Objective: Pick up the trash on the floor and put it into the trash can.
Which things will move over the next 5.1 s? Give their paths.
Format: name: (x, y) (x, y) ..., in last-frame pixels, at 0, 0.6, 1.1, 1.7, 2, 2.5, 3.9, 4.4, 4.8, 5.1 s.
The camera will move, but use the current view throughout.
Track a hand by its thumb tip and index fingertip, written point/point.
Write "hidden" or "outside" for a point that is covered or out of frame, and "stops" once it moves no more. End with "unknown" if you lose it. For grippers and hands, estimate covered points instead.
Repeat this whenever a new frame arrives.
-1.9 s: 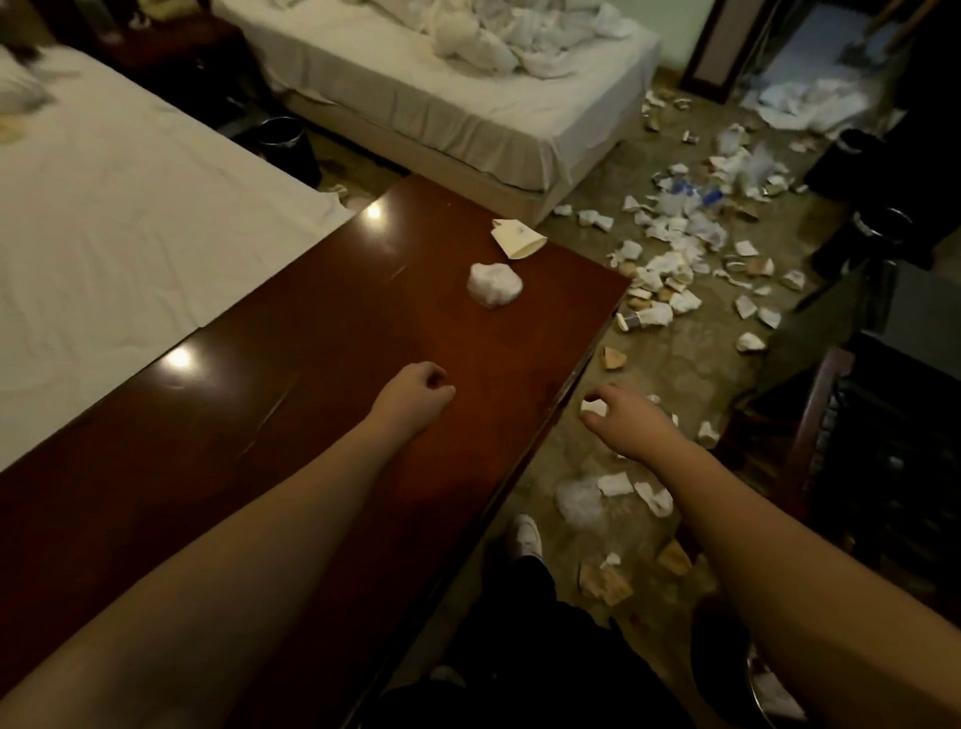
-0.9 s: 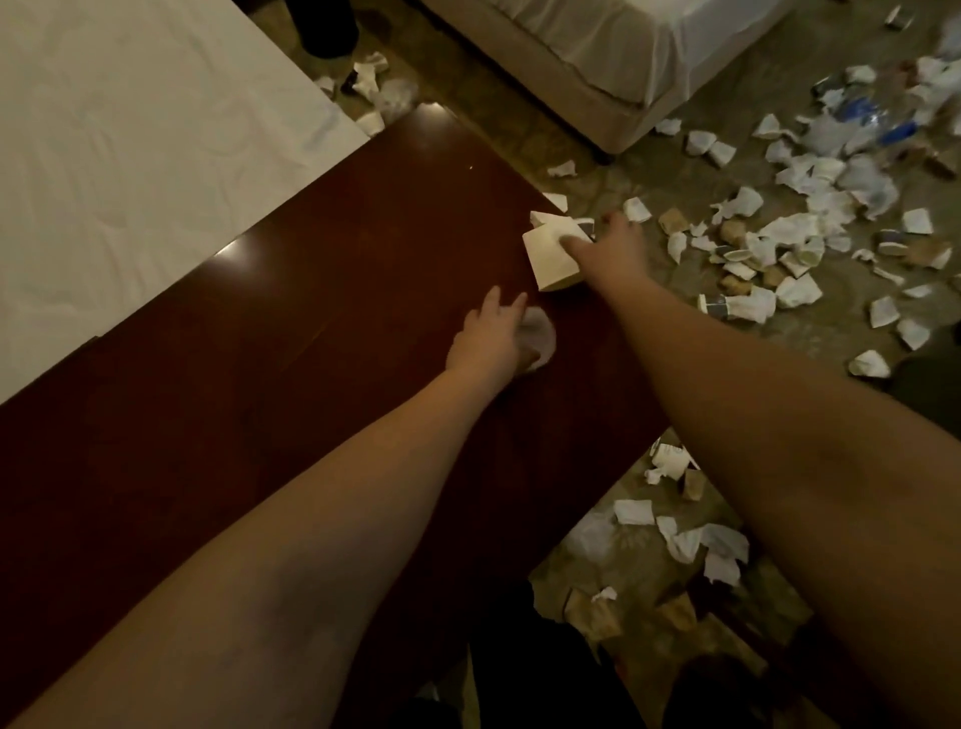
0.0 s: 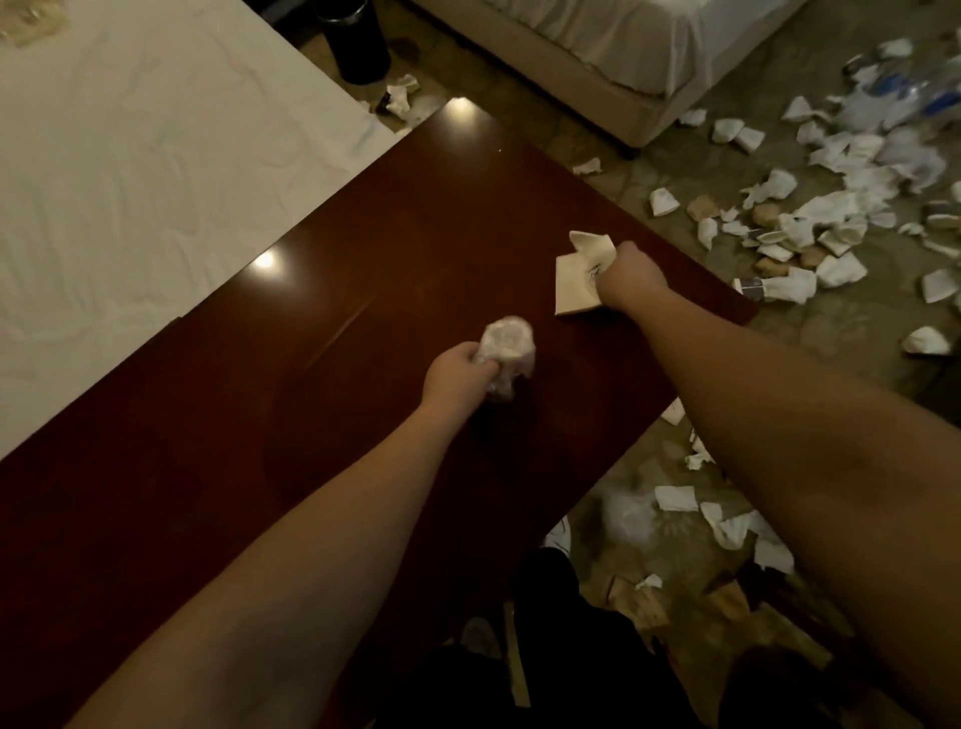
crumpled white plastic wad: (508, 350) (619, 536) (619, 673) (612, 639) (624, 606) (626, 597) (600, 582) (613, 577) (639, 596) (647, 600)
torn flattened cream paper cup: (583, 277) (756, 563) outside (644, 711) (647, 669) (649, 664) (649, 624) (642, 616) (657, 639) (664, 654)
flattened brown paper cup: (623, 597) (623, 597) (623, 597) (623, 597) (623, 597) (636, 608) (611, 600) (608, 603) (655, 610) (659, 617)
flattened brown paper cup: (647, 607) (647, 607) (647, 607) (647, 607) (647, 607) (647, 607) (647, 607) (655, 599) (658, 617) (660, 630)
left hand: (494, 362)/(499, 358) (596, 558)/(593, 570) (604, 687)/(606, 676) (610, 633)/(610, 623) (625, 605)/(628, 592) (627, 595)/(638, 584) (599, 587)/(608, 579) (611, 582)/(618, 572) (637, 599)/(646, 582) (643, 605)/(661, 575)
right hand: (606, 277)/(622, 259) (770, 576)/(784, 548) outside (658, 721)/(658, 712) (652, 676)/(663, 665) (654, 664)/(682, 645) (651, 627)/(659, 613) (650, 624)/(662, 611) (657, 643)/(671, 643) (666, 659)/(679, 667)

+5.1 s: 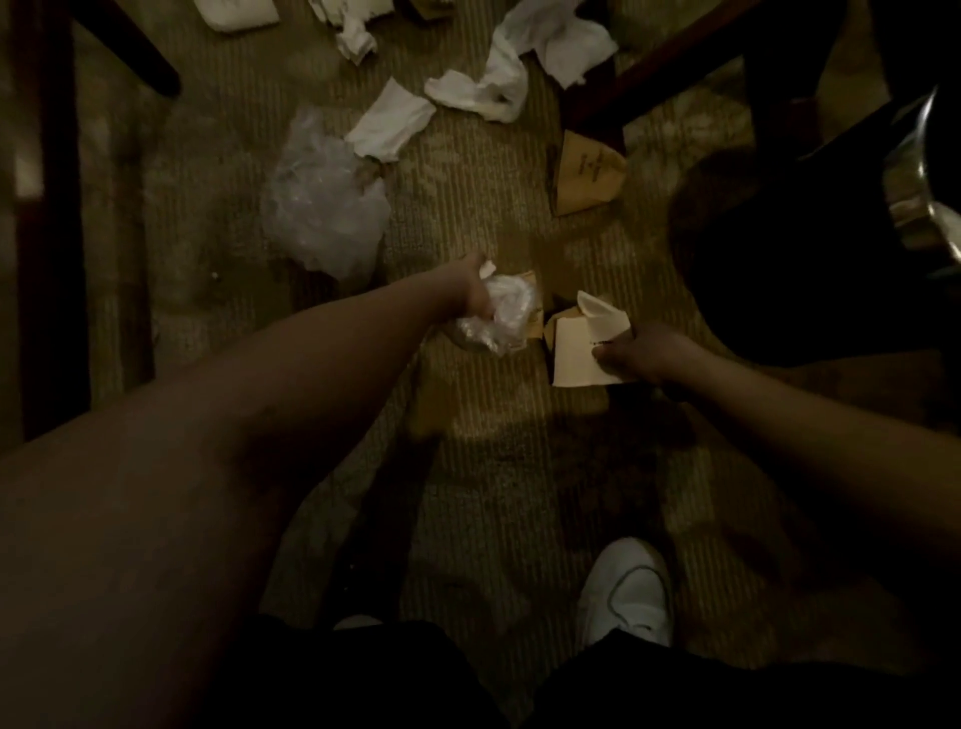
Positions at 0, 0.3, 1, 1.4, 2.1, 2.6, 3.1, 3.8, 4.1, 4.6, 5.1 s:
crumpled white plastic wad: (503, 311) (509, 299) outside outside (924, 236) (924, 236) hidden hidden hidden hidden hidden
torn flattened cream paper cup: (589, 344) (596, 319) outside outside outside hidden hidden hidden hidden hidden hidden
flattened brown paper cup: (530, 305) (538, 310) outside outside outside hidden hidden hidden hidden hidden hidden
flattened brown paper cup: (556, 325) (560, 298) outside outside hidden hidden hidden hidden hidden hidden hidden
clear plastic bag: (326, 203) (326, 203) (326, 203) (326, 203) (326, 203) (326, 203) (326, 203) (392, 256) (400, 253) (385, 166) (372, 165)
flattened brown paper cup: (587, 174) (587, 174) (587, 174) (587, 174) (587, 174) (587, 174) (587, 174) (569, 208) (569, 224) (519, 191) (477, 95)
left hand: (495, 317)/(482, 252) (500, 303)/(487, 273) outside outside outside outside (349, 156)/(289, 86) (408, 273)/(400, 242) (400, 242)/(405, 232) (385, 171)/(367, 152) (364, 161)/(359, 151)
right hand: (596, 348)/(621, 338) (602, 322)/(626, 311) outside outside outside outside (536, 156)/(547, 130) (571, 203)/(589, 166) (568, 222)/(595, 194) (512, 179)/(515, 179) (476, 107)/(490, 75)

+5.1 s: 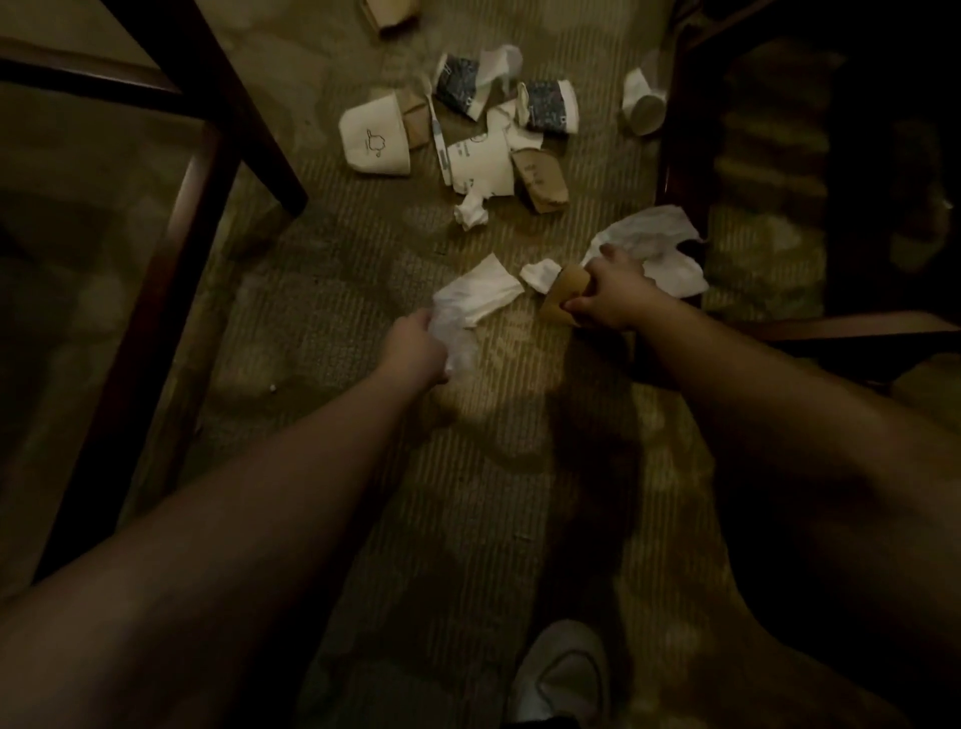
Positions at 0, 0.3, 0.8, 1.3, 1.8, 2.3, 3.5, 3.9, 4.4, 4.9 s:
clear plastic bag: (452, 340) (453, 333) (470, 320) (477, 318) (474, 321) (456, 335) (726, 357) outside outside outside
flattened brown paper cup: (566, 295) (562, 293) (531, 383) (535, 392) (566, 345) (571, 328) (924, 423) outside outside outside
folded white tissue: (479, 290) (479, 290) (479, 290) (489, 290) (482, 287) (455, 301) (730, 296) outside outside hidden
twisted white tissue: (542, 275) (544, 276) (557, 325) (544, 341) (560, 306) (567, 302) (925, 342) outside outside hidden
torn white tissue sheet: (658, 248) (658, 248) (658, 248) (593, 319) (586, 304) (580, 290) (932, 359) outside outside hidden
left hand: (446, 335)/(443, 319) (447, 332)/(433, 306) (456, 314)/(456, 295) (483, 306)/(470, 291) (467, 311)/(464, 294) (461, 346)/(437, 300) (704, 359)/(696, 333) outside outside outside
right hand: (562, 305)/(583, 275) (562, 300)/(579, 283) (536, 392)/(536, 362) (546, 391)/(550, 369) (564, 343)/(578, 313) (574, 333)/(592, 305) (894, 443)/(951, 390) outside outside outside

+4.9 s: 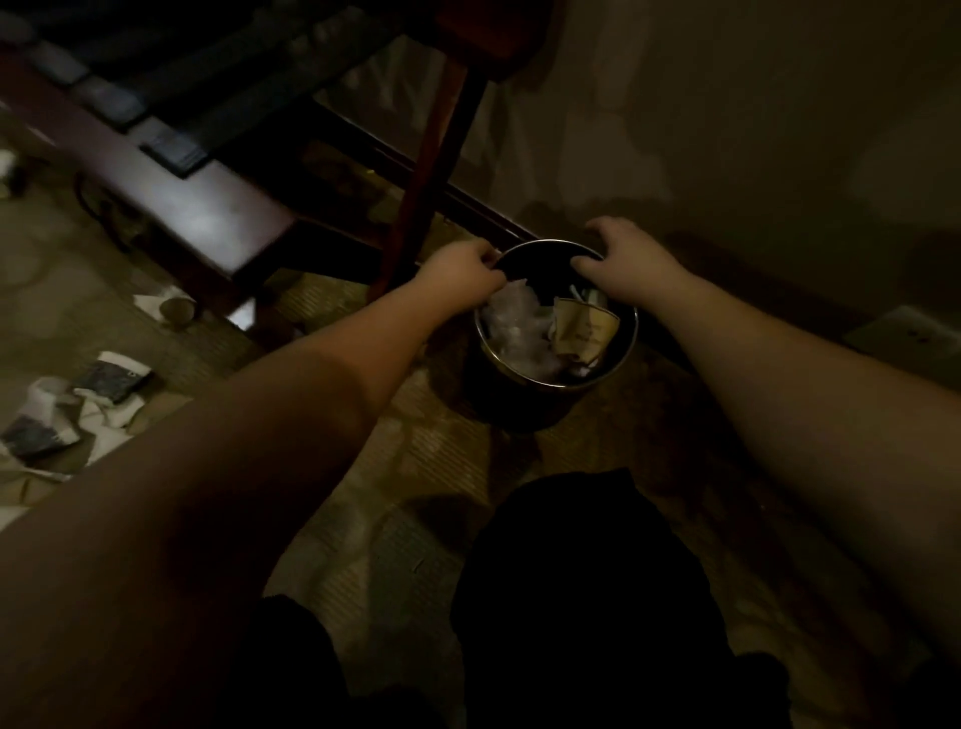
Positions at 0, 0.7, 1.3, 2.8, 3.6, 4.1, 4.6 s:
small crumpled tissue ball: (153, 484) (153, 484) (153, 484) (55, 528) (14, 538) (23, 537) (5, 516)
flattened brown paper cup: (168, 415) (168, 415) (168, 415) (170, 417) (106, 466) (115, 466) (118, 473)
flattened white cup with teacup logo: (22, 537) (22, 537) (22, 537) (22, 537) (23, 533) (34, 533) outside
flattened white cup with smiley print: (118, 457) (118, 457) (118, 457) (118, 457) (106, 432) (118, 436) (134, 439)
left hand: (505, 273)/(496, 255) (143, 463)/(134, 455) outside (56, 538)/(54, 524) (6, 538)/(8, 551) (14, 537)/outside outside
right hand: (571, 257)/(587, 222) (223, 454)/(218, 422) (137, 463)/(143, 454) (176, 420)/(186, 410) (110, 454)/(119, 436) (119, 457)/(138, 429) (121, 465)/(146, 446)

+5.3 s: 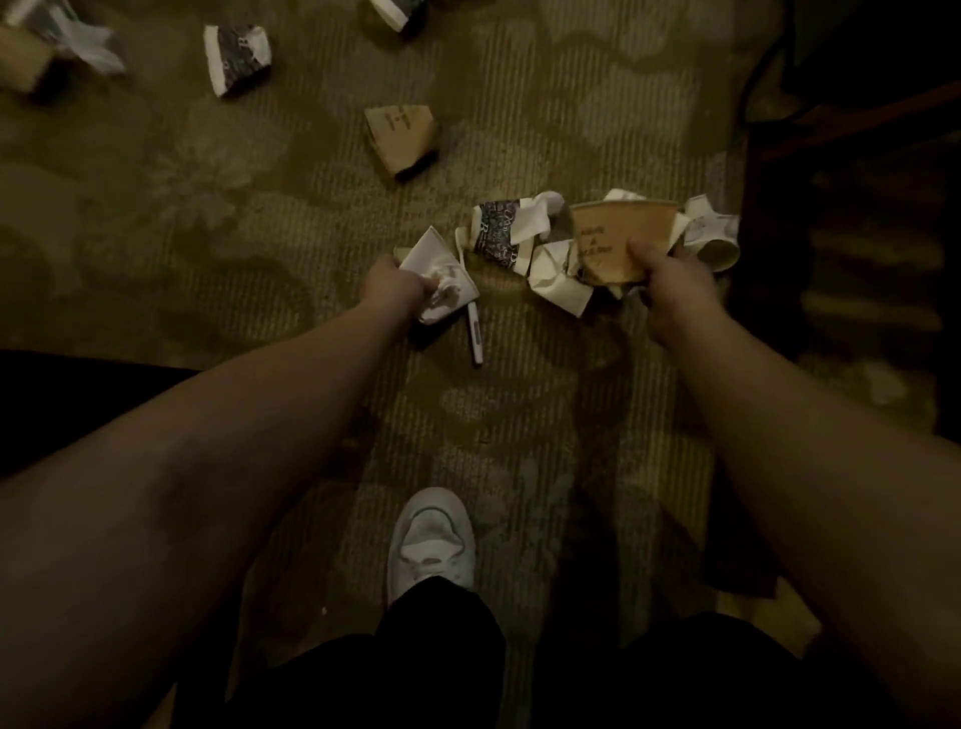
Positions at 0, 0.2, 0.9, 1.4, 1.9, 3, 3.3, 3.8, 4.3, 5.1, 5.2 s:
small crumpled tissue ball: (444, 286) (429, 296) (426, 310) (413, 416) (439, 628) hidden outside outside hidden hidden hidden
flattened brown paper cup: (620, 240) (629, 239) (595, 253) (586, 341) (700, 496) hidden outside outside outside hidden hidden
flattened white cup with teacup logo: (440, 275) (425, 285) (422, 298) (410, 405) (424, 623) hidden outside outside outside hidden hidden
flattened white cup with smiley print: (676, 228) (684, 225) (648, 255) (670, 344) (865, 541) hidden hidden outside outside hidden hidden
flattened brown paper cup: hidden hidden (378, 277) (342, 372) hidden hidden outside outside outside hidden hidden
dark patterned paper cup: (623, 286) (593, 274) (573, 302) (553, 393) (653, 589) outside outside outside outside hidden hidden
left hand: (437, 281)/(411, 268) (416, 286)/(390, 269) (410, 316)/(388, 295) (399, 436)/(382, 409) (400, 647)/(353, 545) unknown
right hand: (634, 247)/(636, 240) (634, 242)/(639, 244) (599, 263)/(627, 243) (611, 369)/(633, 337) (770, 596)/(798, 510) unknown

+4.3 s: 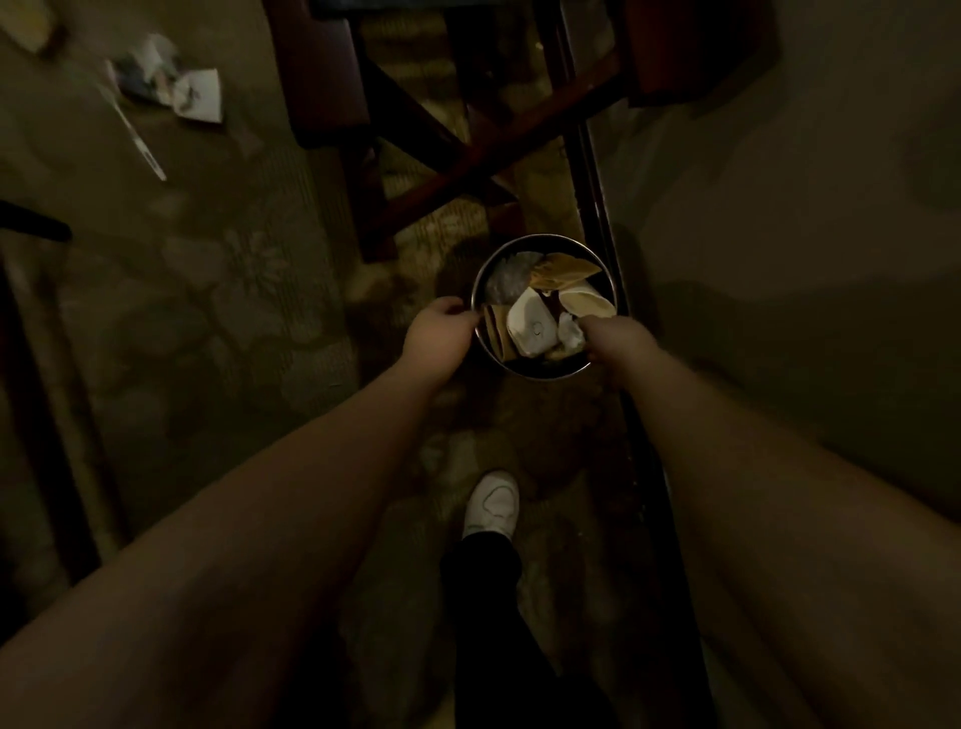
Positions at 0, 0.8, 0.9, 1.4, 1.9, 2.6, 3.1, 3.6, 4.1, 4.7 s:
white toothbrush: (135, 135) (135, 135) (135, 135) (135, 135) (135, 135) (139, 137) (73, 53) (114, 64) (118, 73) (137, 88)
crushed cream paper cup: (198, 95) (198, 95) (198, 95) (198, 95) (198, 95) (203, 112) (189, 71) (253, 37) (231, 74) (224, 85)
dark patterned paper cup: (134, 80) (134, 80) (134, 80) (134, 80) (134, 80) (134, 80) (134, 80) (144, 78) (143, 72) (154, 79)
small crushed white paper cup: (287, 42) (287, 42) (287, 42) (287, 42) (287, 42) (287, 42) (287, 42) hidden hidden (234, 59)
left hand: (474, 313)/(459, 299) outside outside outside (18, 74)/(34, 101) (145, 130)/(147, 140) (80, 59)/(80, 63) (126, 65)/(115, 64) (134, 70)/(113, 67) (148, 78)/(119, 79)
right hand: (577, 318)/(580, 336) outside outside (15, 77)/(56, 55) (163, 69)/(190, 64) (195, 107)/(205, 80) (183, 64)/(196, 65) (247, 29)/(268, 28) (220, 68)/(243, 56) (211, 81)/(231, 61)

